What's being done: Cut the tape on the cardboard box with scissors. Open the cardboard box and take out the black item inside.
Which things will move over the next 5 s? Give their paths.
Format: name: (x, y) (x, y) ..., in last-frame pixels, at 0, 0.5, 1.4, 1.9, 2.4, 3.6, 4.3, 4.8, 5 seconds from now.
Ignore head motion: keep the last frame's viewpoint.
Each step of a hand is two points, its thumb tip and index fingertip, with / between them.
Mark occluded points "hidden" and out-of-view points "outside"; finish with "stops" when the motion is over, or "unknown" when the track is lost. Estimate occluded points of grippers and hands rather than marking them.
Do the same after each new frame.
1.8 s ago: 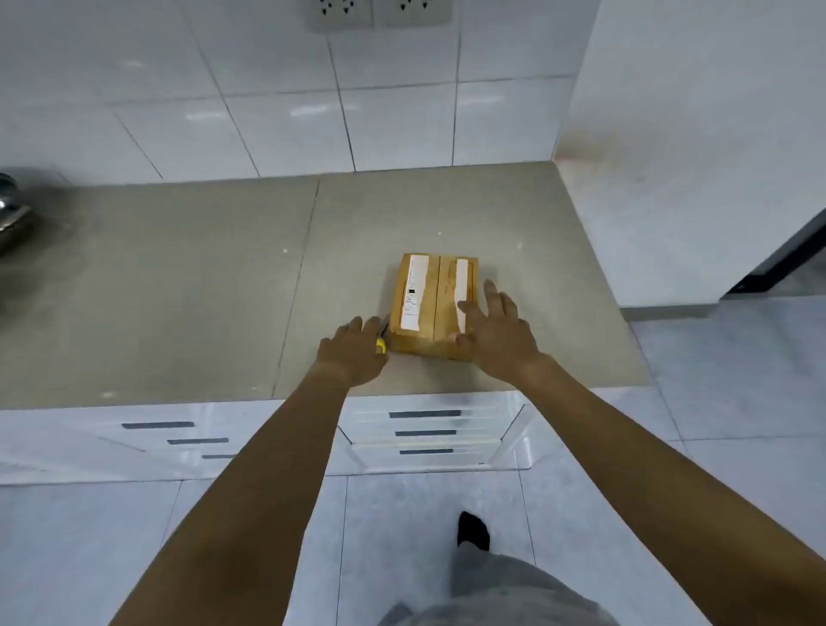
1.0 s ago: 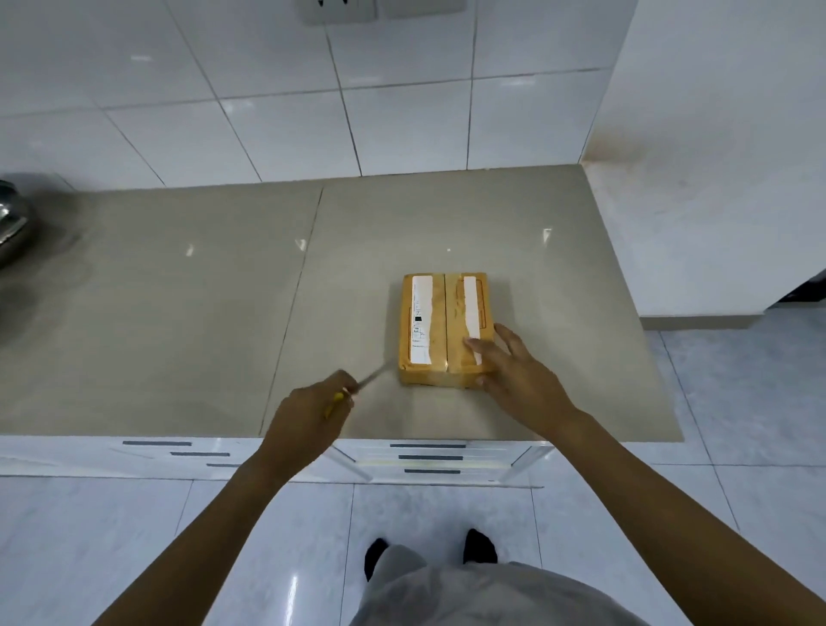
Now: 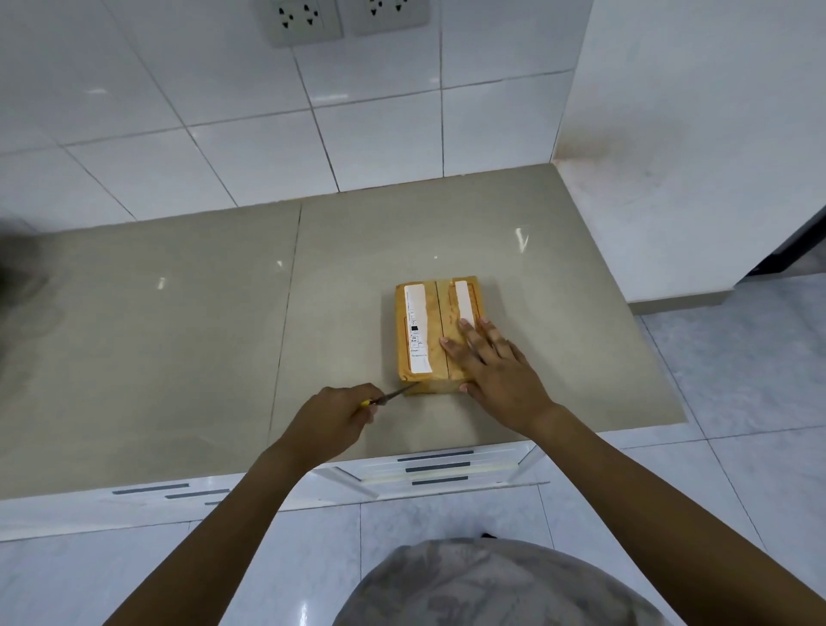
brown cardboard box: (441, 334) (439, 335) (438, 335) (438, 333) (443, 337) (438, 340) (441, 350) (436, 352) (441, 361)
yellow-handled scissors: (378, 400) (397, 390) (374, 395) (356, 402) stops
clear tape strip: hidden hidden hidden (461, 332) (527, 268) (559, 345) stops
left hand: (371, 400)/(382, 400) (388, 400)/(404, 383) (377, 400)/(370, 356) (462, 359)/(397, 311) (460, 359)/(411, 312) (429, 320)/(420, 301) (398, 349)/(398, 316) (406, 347)/(390, 330) (444, 410)/(401, 330)
right hand: (459, 382)/(449, 334) (459, 382)/(449, 334) (444, 385)/(440, 352) (459, 327)/(446, 331) (542, 253)/(522, 249) (457, 338)/(479, 309) (518, 352)/(533, 327) (497, 344)/(482, 352) (477, 407)/(471, 374)

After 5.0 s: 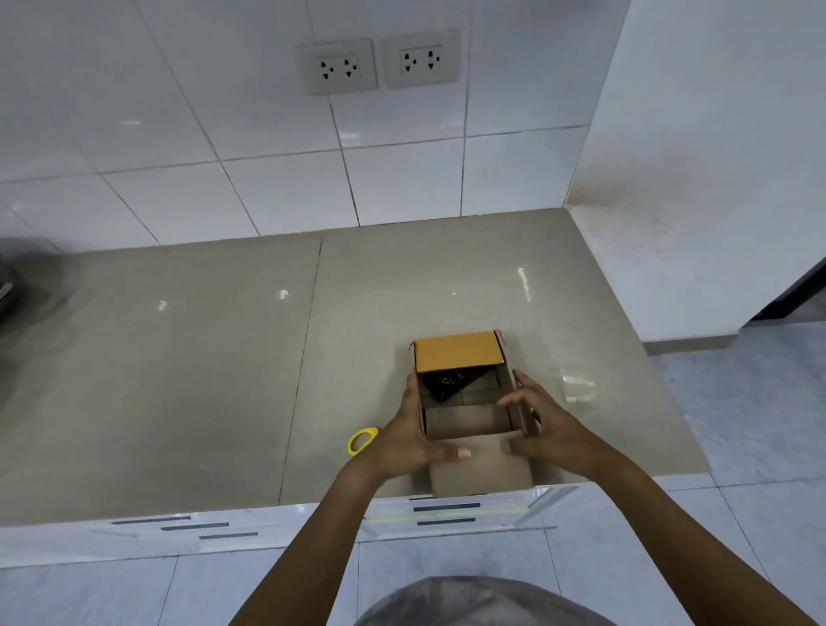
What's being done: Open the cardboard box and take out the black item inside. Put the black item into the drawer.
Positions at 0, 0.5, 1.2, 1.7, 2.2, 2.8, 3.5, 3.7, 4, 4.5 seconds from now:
brown cardboard box: (467, 400) (466, 397) (466, 389) (464, 367) (465, 368) (460, 363) stops
small black item: (454, 381) (454, 381) (454, 381) (456, 372) (463, 360) (491, 486) (488, 465) (489, 463) (487, 466) (487, 470)
white drawer with dark handle: (447, 498) (447, 498) (447, 498) (447, 498) (447, 498) (447, 498) (447, 498) (447, 498) (449, 501) (455, 554)
left hand: (470, 451)/(425, 366) (460, 453)/(414, 371) (461, 451)/(415, 373) (463, 432)/(414, 357) (464, 432)/(416, 356) (375, 484)/(377, 481) (396, 505)/(428, 507) (397, 494)/(422, 500) (397, 489)/(426, 488) (403, 542)/(427, 541)
right hand: (500, 448)/(494, 414) (493, 384)/(486, 352) (478, 350)/(482, 320) (477, 374)/(458, 348) (460, 371)/(461, 345) (494, 491)/(487, 462) (476, 469)/(471, 434) stops

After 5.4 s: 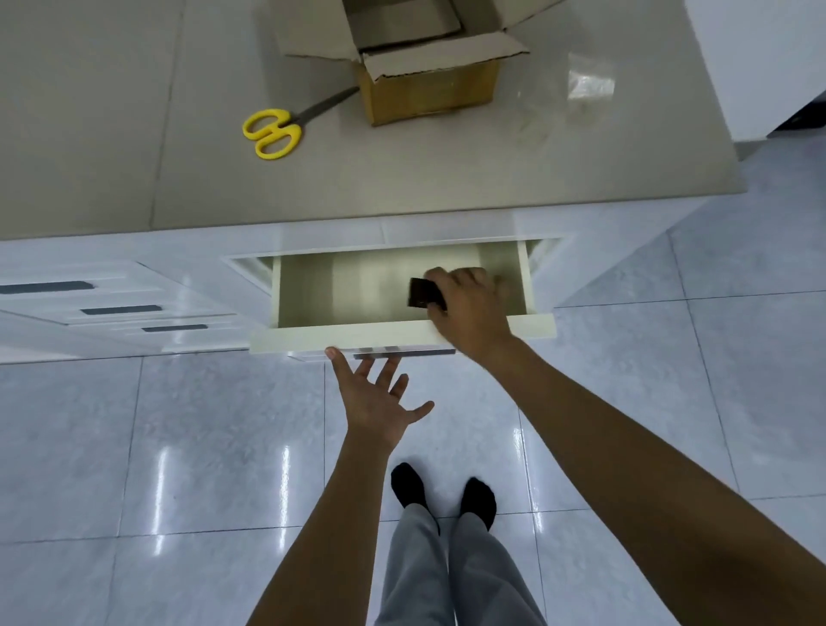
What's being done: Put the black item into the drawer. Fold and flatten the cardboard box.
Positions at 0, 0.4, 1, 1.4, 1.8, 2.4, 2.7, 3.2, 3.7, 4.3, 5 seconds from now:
brown cardboard box: (419, 45) (419, 45) (419, 45) (419, 45) (419, 45) (419, 45) (419, 45) outside outside (421, 11) outside
yellow-handled scissors: (296, 123) (296, 123) (296, 123) (296, 123) (296, 123) (296, 123) (296, 123) (296, 123) (296, 123) (296, 123) (265, 120)
small black item: (436, 294) (434, 314) (444, 310) hidden hidden hidden hidden hidden hidden hidden hidden
white drawer with dark handle: (405, 351) (405, 352) (406, 348) (400, 286) (398, 265) stops
left hand: (338, 343)/(384, 346) (339, 343)/(384, 347) (343, 337)/(407, 329) (342, 277)/(402, 268) (346, 251)/(397, 240) (381, 267)/(378, 288) (290, 86)/(285, 85) (366, 55)/(371, 57) outside outside (295, 151)/(265, 124)
right hand: (437, 304)/(432, 281) (432, 303)/(434, 295) (410, 230)/(417, 172) (405, 234)/(417, 168) (404, 233)/(417, 165) (390, 210)/(406, 157) (438, 153)/(428, 113) (505, 26)/outside outside outside outside

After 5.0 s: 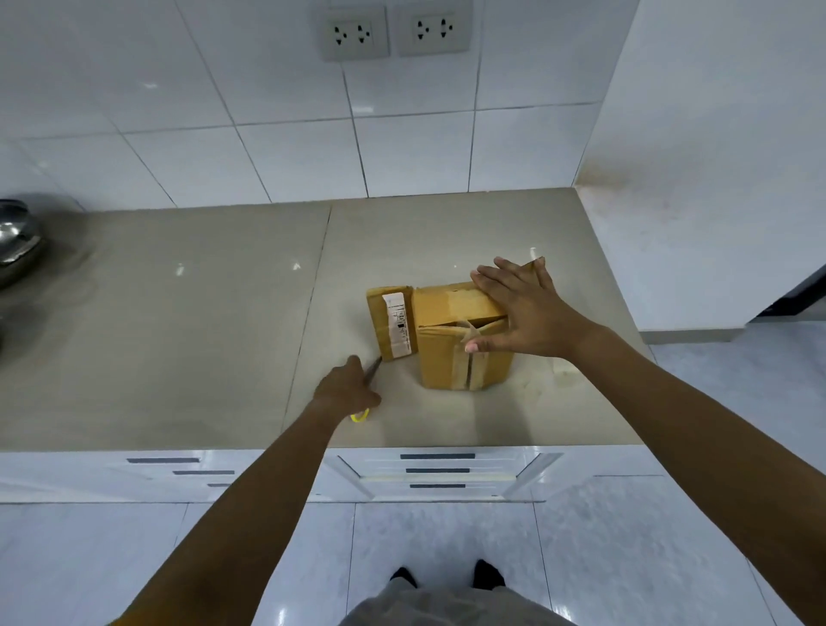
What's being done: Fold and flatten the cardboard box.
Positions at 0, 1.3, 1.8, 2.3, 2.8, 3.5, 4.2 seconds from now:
brown cardboard box: (458, 333) (450, 333) (450, 329) (452, 324) (453, 314) stops
yellow-handled scissors: (364, 391) (433, 353) (379, 387) (384, 395) stops
clear tape strip with brown residue: (470, 360) (470, 360) (470, 360) (462, 350) (469, 358) (552, 376) (568, 378)
left hand: (376, 401)/(358, 379) (437, 351)/(432, 339) (369, 397)/(369, 377) (395, 288)/(399, 268) (475, 297)/(478, 264) (467, 297)/(476, 264) (467, 328)/(485, 260)
right hand: (470, 345)/(472, 270) (464, 360)/(463, 273) (461, 338)/(463, 291) (476, 311)/(482, 312) (483, 368)/(483, 363) (554, 382)/(562, 374) (470, 326)/(506, 282)

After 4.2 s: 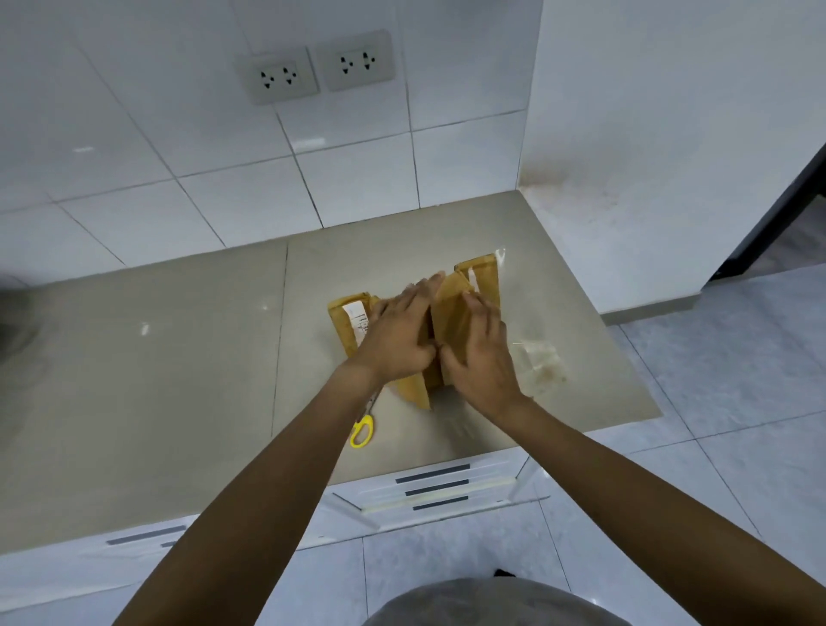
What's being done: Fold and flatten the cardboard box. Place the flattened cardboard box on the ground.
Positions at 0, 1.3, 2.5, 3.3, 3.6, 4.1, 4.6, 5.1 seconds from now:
brown cardboard box: (426, 333) (407, 304) (411, 399) (415, 397) (415, 392) (416, 395) (403, 388) (463, 413)
left hand: (435, 342)/(441, 274) (394, 342)/(359, 277) (387, 435)/(377, 402) (400, 444)/(385, 375) (398, 409)/(384, 372) (353, 388)/(328, 411) (342, 395)/(313, 377) (416, 470)/(353, 386)
right hand: (437, 340)/(465, 292) (459, 283)/(445, 276) (411, 430)/(435, 422) (420, 434)/(430, 364) (435, 374)/(447, 344) (489, 367)/(517, 366) (482, 370)/(503, 353) (535, 413)/(587, 377)

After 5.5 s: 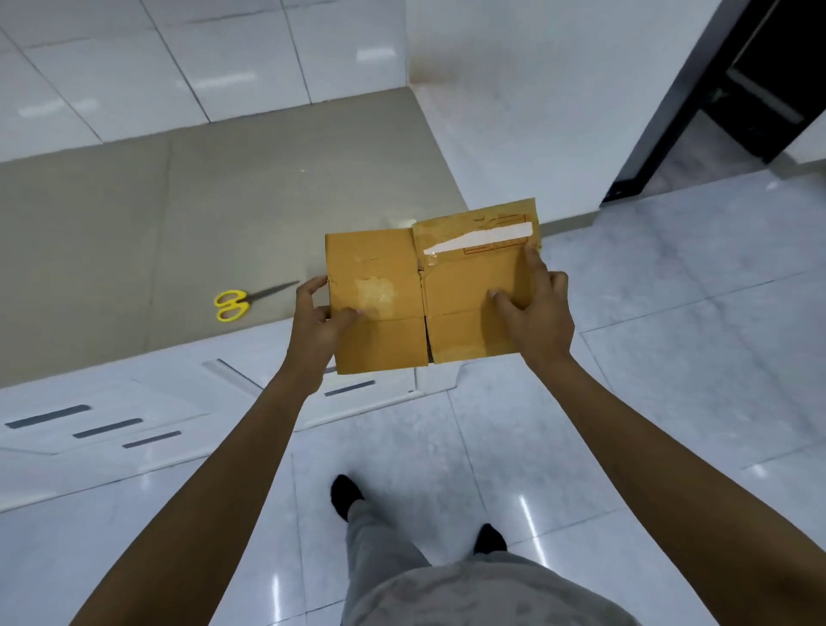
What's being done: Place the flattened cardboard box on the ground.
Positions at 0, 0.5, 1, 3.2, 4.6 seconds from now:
brown cardboard box: (432, 290) (566, 308) (582, 262) (522, 228) (486, 272)
left hand: (358, 306)/(327, 280) (512, 346)/(460, 272) (523, 303)/(483, 227) (511, 240)/(483, 235) (478, 288)/(465, 277)
right hand: (496, 287)/(537, 246) (635, 316)/(686, 273) (646, 271)/(685, 233) (544, 229)/(556, 213) (501, 282)/(505, 269)

